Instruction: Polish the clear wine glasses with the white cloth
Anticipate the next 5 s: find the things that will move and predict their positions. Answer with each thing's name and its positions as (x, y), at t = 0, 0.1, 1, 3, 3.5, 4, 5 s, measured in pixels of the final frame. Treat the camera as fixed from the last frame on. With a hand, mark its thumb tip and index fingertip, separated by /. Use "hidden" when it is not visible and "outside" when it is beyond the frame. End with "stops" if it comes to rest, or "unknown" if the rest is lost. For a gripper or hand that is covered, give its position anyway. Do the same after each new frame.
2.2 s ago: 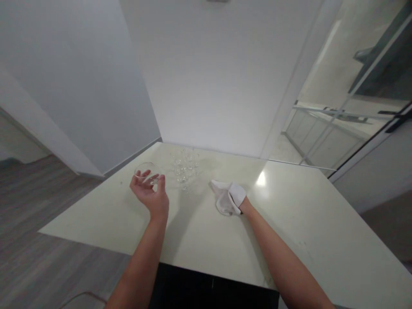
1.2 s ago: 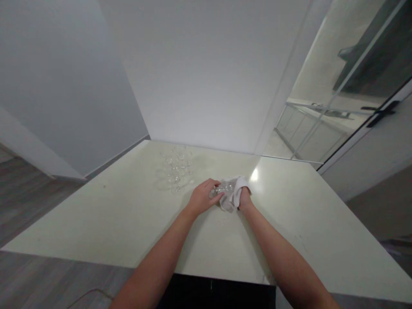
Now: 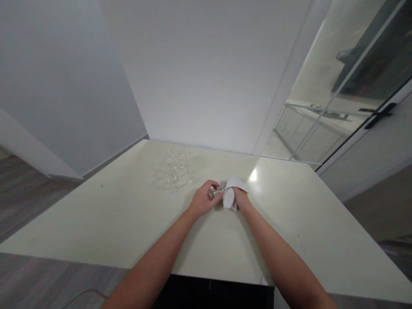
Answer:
left hand: (221, 194)/(218, 188) (221, 194)/(218, 189) (221, 194)/(217, 189) (220, 191)/(220, 185) (218, 190)/(215, 183) (217, 187)/(213, 186) (213, 184)/(211, 185)

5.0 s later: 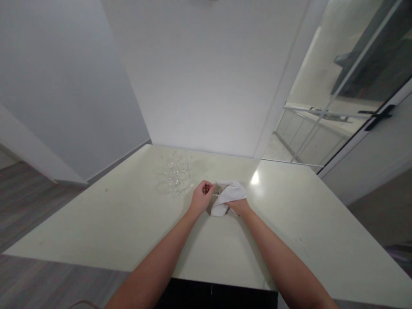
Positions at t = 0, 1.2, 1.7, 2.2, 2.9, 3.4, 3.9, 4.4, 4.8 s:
left hand: (214, 187)/(213, 188) (224, 198)/(222, 201) (224, 198)/(222, 201) (222, 196)/(222, 197) (218, 190)/(216, 188) (215, 187)/(213, 188) (216, 187)/(213, 189) (220, 192)/(216, 187) (220, 192)/(217, 188)
right hand: (222, 200)/(222, 190) (230, 190)/(228, 187) (230, 190)/(228, 187) (234, 189)/(231, 188) (229, 192)/(228, 189) (222, 198)/(225, 192) (224, 196)/(224, 192) (231, 189)/(229, 187) (231, 190)/(229, 187)

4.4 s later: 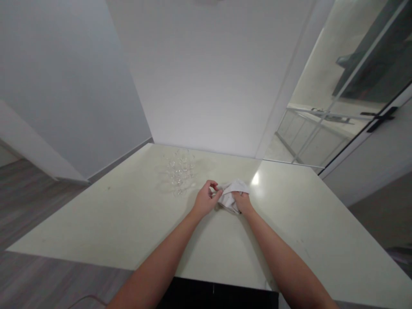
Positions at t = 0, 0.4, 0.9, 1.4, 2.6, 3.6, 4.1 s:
left hand: (222, 192)/(218, 187) (222, 192)/(218, 188) (222, 192)/(219, 188) (222, 192)/(219, 188) (222, 190)/(219, 189) (215, 186)/(214, 189) (218, 189)/(218, 189)
right hand: (232, 189)/(231, 187) (232, 190)/(231, 187) (232, 189)/(231, 186) (232, 190)/(232, 186) (236, 186)/(234, 184) (226, 199)/(226, 194) (229, 193)/(228, 189)

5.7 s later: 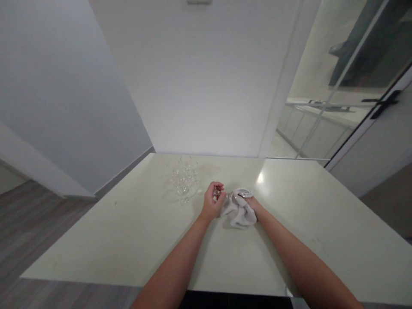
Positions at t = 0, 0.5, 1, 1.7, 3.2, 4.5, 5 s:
white cloth: (239, 209) (240, 204) (240, 209) (239, 215) (239, 214) (243, 190) (232, 199)
left hand: (225, 191)/(223, 189) (223, 189)/(223, 192) (222, 186)/(220, 193) (222, 186)/(220, 193) (223, 186)/(221, 192) (232, 192)/(232, 199) (223, 186)/(228, 188)
right hand: (234, 195)/(233, 196) (233, 207)/(232, 198) unknown

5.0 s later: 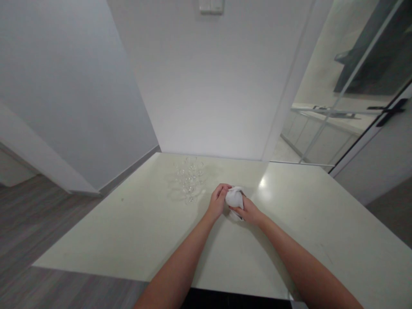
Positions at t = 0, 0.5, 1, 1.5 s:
white cloth: (235, 201) (240, 201) (240, 208) (240, 207)
left hand: (227, 187)/(231, 190) (239, 199)/(234, 188) (236, 197)/(232, 185) (239, 199)/(234, 187)

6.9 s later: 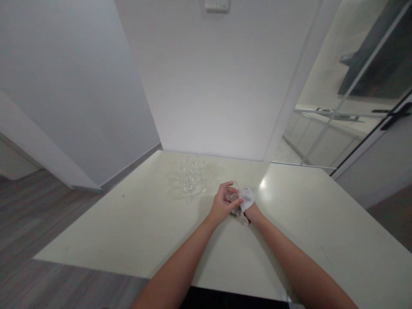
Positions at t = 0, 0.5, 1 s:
clear wine glass: (232, 194) (225, 192) (220, 188)
left hand: (243, 201)/(233, 185) (236, 195)/(224, 183) (230, 189)/(218, 180)

